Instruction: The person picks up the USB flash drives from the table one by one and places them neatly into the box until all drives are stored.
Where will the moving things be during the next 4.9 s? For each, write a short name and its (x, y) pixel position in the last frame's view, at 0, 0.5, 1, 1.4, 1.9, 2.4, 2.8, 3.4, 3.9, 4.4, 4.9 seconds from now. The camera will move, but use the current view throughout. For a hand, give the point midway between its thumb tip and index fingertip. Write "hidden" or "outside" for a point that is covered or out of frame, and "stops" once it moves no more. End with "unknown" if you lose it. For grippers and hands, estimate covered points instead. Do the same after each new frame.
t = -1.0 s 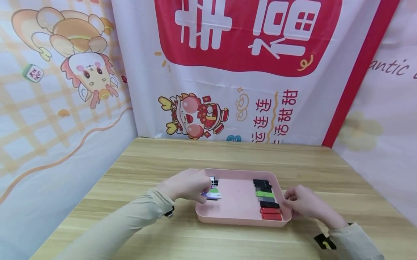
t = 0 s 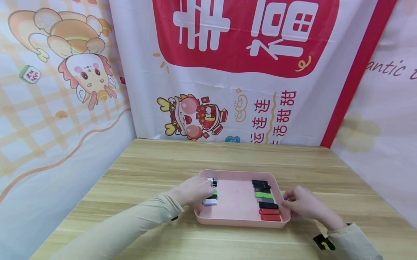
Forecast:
left hand: (199, 202) (199, 200) (188, 192) (176, 196) (168, 200) (165, 202) (163, 208) (159, 212) stops

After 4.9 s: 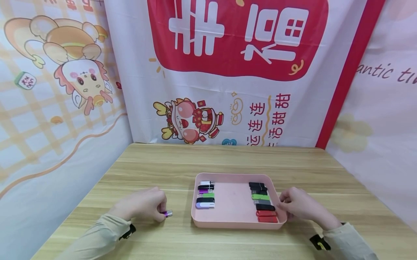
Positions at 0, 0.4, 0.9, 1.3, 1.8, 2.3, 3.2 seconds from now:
purple USB flash drive: (166, 214) (167, 211) (168, 206) (175, 198) (194, 193) (207, 205) (206, 210)
left hand: (158, 216) (158, 214) (163, 210) (169, 202) (190, 198) (198, 205) (197, 208)

